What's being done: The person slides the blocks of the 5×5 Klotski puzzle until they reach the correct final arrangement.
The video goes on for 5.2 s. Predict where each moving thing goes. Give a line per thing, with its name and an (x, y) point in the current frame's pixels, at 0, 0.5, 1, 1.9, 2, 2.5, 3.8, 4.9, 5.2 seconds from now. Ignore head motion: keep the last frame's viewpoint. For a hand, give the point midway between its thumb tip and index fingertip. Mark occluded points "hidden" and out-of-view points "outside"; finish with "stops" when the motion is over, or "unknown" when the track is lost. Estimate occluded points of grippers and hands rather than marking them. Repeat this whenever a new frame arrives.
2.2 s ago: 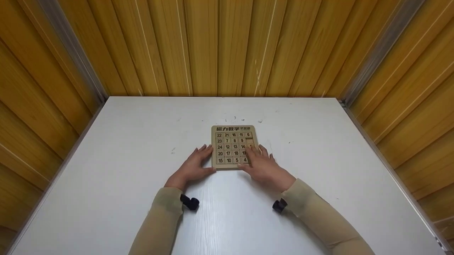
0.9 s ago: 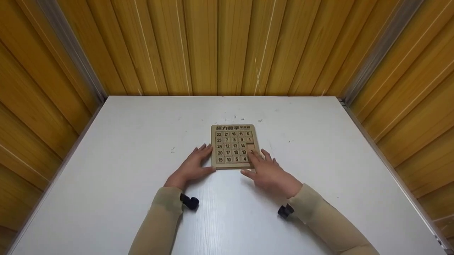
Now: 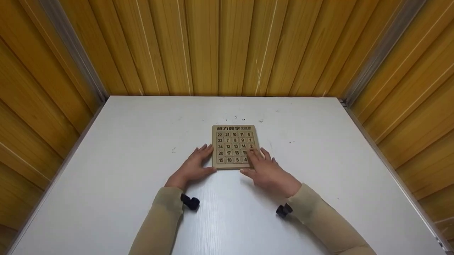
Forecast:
right hand: (248, 162) (249, 172) unknown

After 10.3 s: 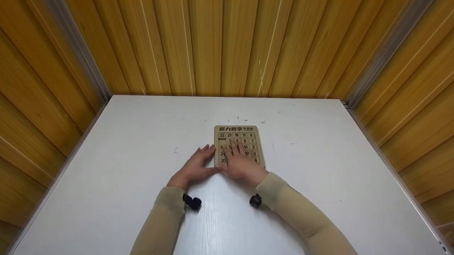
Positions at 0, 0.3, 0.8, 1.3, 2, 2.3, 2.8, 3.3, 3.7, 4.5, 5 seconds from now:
right hand: (224, 156) (224, 149) (223, 145) (223, 151) unknown

